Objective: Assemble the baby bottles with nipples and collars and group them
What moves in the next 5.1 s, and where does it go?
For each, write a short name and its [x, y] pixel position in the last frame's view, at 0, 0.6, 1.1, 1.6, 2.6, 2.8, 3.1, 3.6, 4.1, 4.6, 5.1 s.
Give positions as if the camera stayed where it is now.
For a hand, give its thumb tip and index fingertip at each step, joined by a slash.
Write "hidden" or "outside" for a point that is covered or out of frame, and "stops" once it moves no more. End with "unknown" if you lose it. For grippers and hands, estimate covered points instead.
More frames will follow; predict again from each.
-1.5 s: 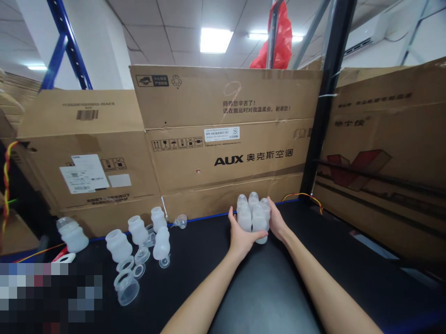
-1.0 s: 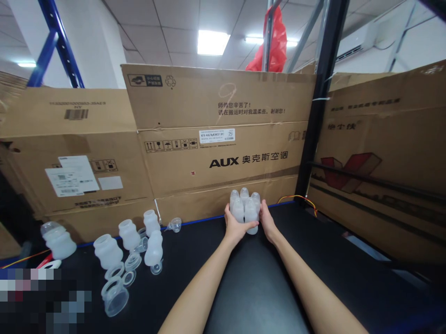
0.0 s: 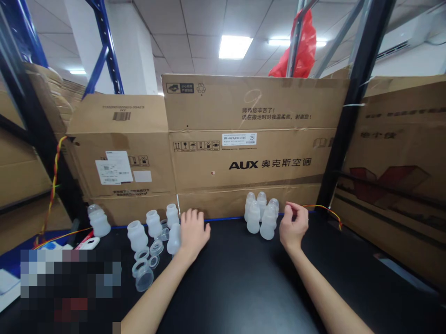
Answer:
frosted baby bottle body: [174, 240] [161, 233] [194, 242] stops
clear silicone nipple: hidden hidden [202, 231] [222, 244] [219, 247] [219, 247] [219, 248] [221, 248] [221, 250] [220, 250] [222, 241]
translucent screw collar: hidden hidden hidden hidden hidden [175, 236] [177, 237] [172, 236] [173, 230] [172, 221] [197, 227]
left hand: [207, 224]/[205, 217] [190, 228]/[195, 220] [198, 234]/[203, 234] [220, 251]/[223, 249] [162, 240]/[164, 234] [174, 229]/[176, 228] [177, 223]/[176, 228] [173, 237]/[174, 233] [176, 233]/[171, 231] [175, 226]/[175, 215] [206, 228]/[203, 217]
right hand: [289, 207]/[286, 206] [236, 234]/[231, 231] [227, 243]/[222, 231] [224, 248]/[219, 242] [223, 252]/[217, 243] [223, 252]/[217, 244] [224, 253]/[217, 245] [223, 256]/[224, 252] [222, 258]/[226, 257] [223, 257]/[226, 256] [221, 246]/[222, 246]

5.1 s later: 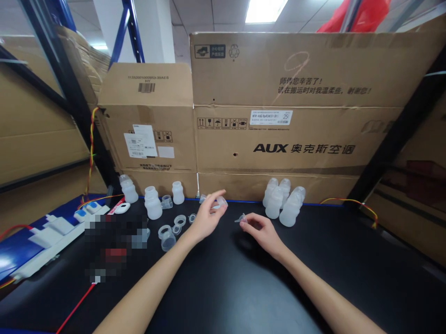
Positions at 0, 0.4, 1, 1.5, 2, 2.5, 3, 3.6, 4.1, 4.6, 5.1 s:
frosted baby bottle body: [212, 217] [212, 217] [212, 217] [212, 217] [212, 217] [216, 212] [240, 228] [241, 234] [244, 230] [240, 228] [240, 229]
clear silicone nipple: [241, 219] [245, 214] [241, 218] [240, 223] [239, 220] [246, 211] [248, 208] [244, 215] [254, 216] stops
translucent screw collar: [218, 203] [236, 215] [239, 218] [238, 224] [237, 222] [248, 218] [247, 215] [243, 222] [251, 221] stops
left hand: [227, 205]/[223, 194] [240, 218]/[233, 221] [244, 222]/[240, 209] [243, 231]/[242, 217] [243, 229]/[242, 213] [220, 222]/[217, 205] [248, 237]/[242, 213] [247, 240]/[238, 210] [250, 243]/[251, 216] [245, 236]/[245, 216] [245, 233]/[246, 216]
right hand: [241, 223]/[240, 224] [244, 219]/[241, 217] [240, 230]/[233, 223] [244, 253]/[227, 224] [243, 229]/[236, 224] [245, 219]/[249, 213] [248, 217]/[243, 210] [243, 228]/[237, 213] [244, 225]/[249, 216] [249, 228]/[246, 213] [251, 228]/[245, 212]

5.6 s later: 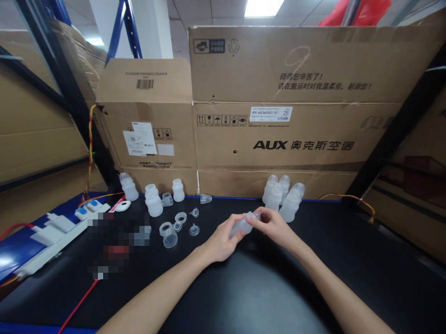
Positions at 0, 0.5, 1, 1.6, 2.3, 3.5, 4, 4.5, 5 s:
frosted baby bottle body: [240, 228] [239, 231] [240, 231] [239, 234] [235, 235] [240, 232] [242, 217] [243, 220] [246, 224]
clear silicone nipple: [256, 216] [255, 221] [257, 221] [256, 219] [253, 223] hidden [258, 206] [253, 208] [251, 207]
translucent screw collar: [250, 220] [249, 223] [250, 224] [249, 224] [247, 227] [249, 226] [254, 208] [251, 212] [249, 214]
left hand: [245, 231]/[247, 217] [242, 227]/[246, 219] [245, 232]/[247, 222] [242, 226]/[245, 220] [238, 225]/[245, 224] [244, 225]/[240, 208] [208, 208]/[209, 195] [209, 208]/[211, 199] [211, 206]/[208, 198]
right hand: [247, 220]/[250, 221] [251, 230]/[245, 216] [249, 231]/[247, 226] [248, 221]/[261, 238] [251, 218]/[256, 227] [246, 216]/[259, 229] [250, 211]/[252, 206] [247, 215]/[249, 209] [246, 216]/[247, 210]

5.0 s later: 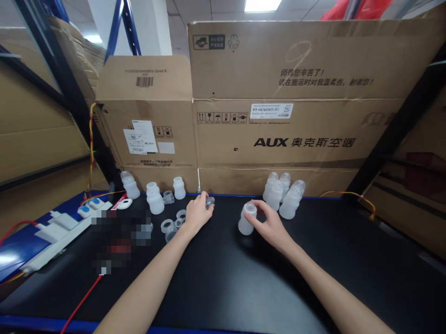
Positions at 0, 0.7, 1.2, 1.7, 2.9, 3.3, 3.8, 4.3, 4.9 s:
frosted baby bottle body: [247, 221] [235, 228] [238, 226] [239, 224] [238, 223] [242, 215] [322, 177] [318, 200] [304, 197]
translucent screw collar: [249, 211] [235, 217] [238, 215] [238, 213] [226, 215] [233, 201] [342, 172] [323, 192] hidden
clear dome bottle cap: [210, 201] [244, 208] [241, 206] [241, 206] [223, 213] [228, 194] [359, 169] [327, 186] [308, 186]
translucent screw collar: [181, 215] [181, 215] [181, 215] [181, 215] [181, 215] [181, 215] [181, 215] [181, 215] [190, 210]
left hand: [212, 203]/[209, 196] [243, 217]/[238, 204] [239, 216]/[237, 209] [238, 218]/[239, 209] [223, 200]/[226, 209] [219, 195]/[223, 193] [215, 210]/[214, 206] [225, 215]/[228, 215] [216, 210]/[215, 207]
right hand: [246, 213]/[248, 207] [232, 231]/[231, 225] [234, 227]/[234, 220] [234, 227]/[234, 218] [230, 230]/[234, 226] [241, 212]/[235, 218] [312, 181]/[321, 183] [310, 198]/[322, 201] [298, 207]/[309, 195]

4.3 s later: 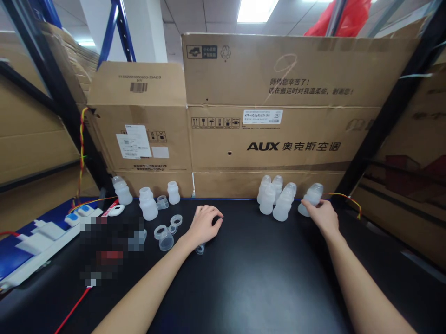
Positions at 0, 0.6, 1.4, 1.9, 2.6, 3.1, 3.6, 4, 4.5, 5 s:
frosted baby bottle body: [309, 202] [296, 199] stops
clear dome bottle cap: [317, 188] [300, 188] stops
clear silicone nipple: hidden hidden hidden hidden [231, 231] [229, 228] [239, 220] stops
translucent screw collar: [176, 220] [185, 216] hidden hidden [226, 234] [224, 227] [237, 221] [238, 224] stops
left hand: [220, 220]/[223, 219] [211, 215]/[210, 211] [212, 208]/[206, 219] [231, 210]/[226, 228] [231, 210]/[233, 230] [228, 219]/[227, 217] [238, 218]/[241, 215] [244, 224]/[246, 216] [249, 228]/[249, 217] [235, 224]/[243, 218]
right hand: [302, 200]/[314, 203] [291, 210]/[301, 198] [309, 196]/[311, 187] [235, 231]/[228, 224] [233, 231]/[229, 231] [234, 230]/[232, 229] [238, 223]/[239, 218] [240, 224]/[239, 219] [245, 224]/[243, 218] [237, 224]/[233, 216]

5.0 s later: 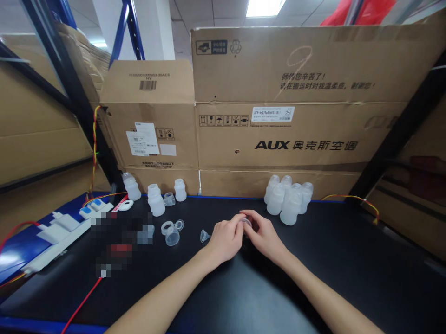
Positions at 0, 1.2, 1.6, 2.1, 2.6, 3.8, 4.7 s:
frosted baby bottle body: [180, 190] [182, 189] [182, 193] [211, 192] [221, 203] [242, 228] [245, 233]
clear silicone nipple: [246, 221] [238, 235] [230, 240] [218, 247] [215, 235] [241, 210] [247, 212]
translucent screw collar: [247, 224] [237, 237] [234, 241] [217, 249] [214, 237] [240, 217] [246, 218]
left hand: [243, 222]/[250, 217] [182, 196]/[178, 181] [182, 192]/[180, 191] [211, 193]/[206, 179] [221, 204]/[219, 193] [244, 223]/[246, 217] [248, 229]/[250, 220]
right hand: [244, 223]/[240, 214] [242, 232]/[237, 231] [238, 240]/[235, 243] [222, 271]/[217, 265] [216, 258]/[209, 237] [248, 220]/[238, 209] [247, 222]/[249, 201]

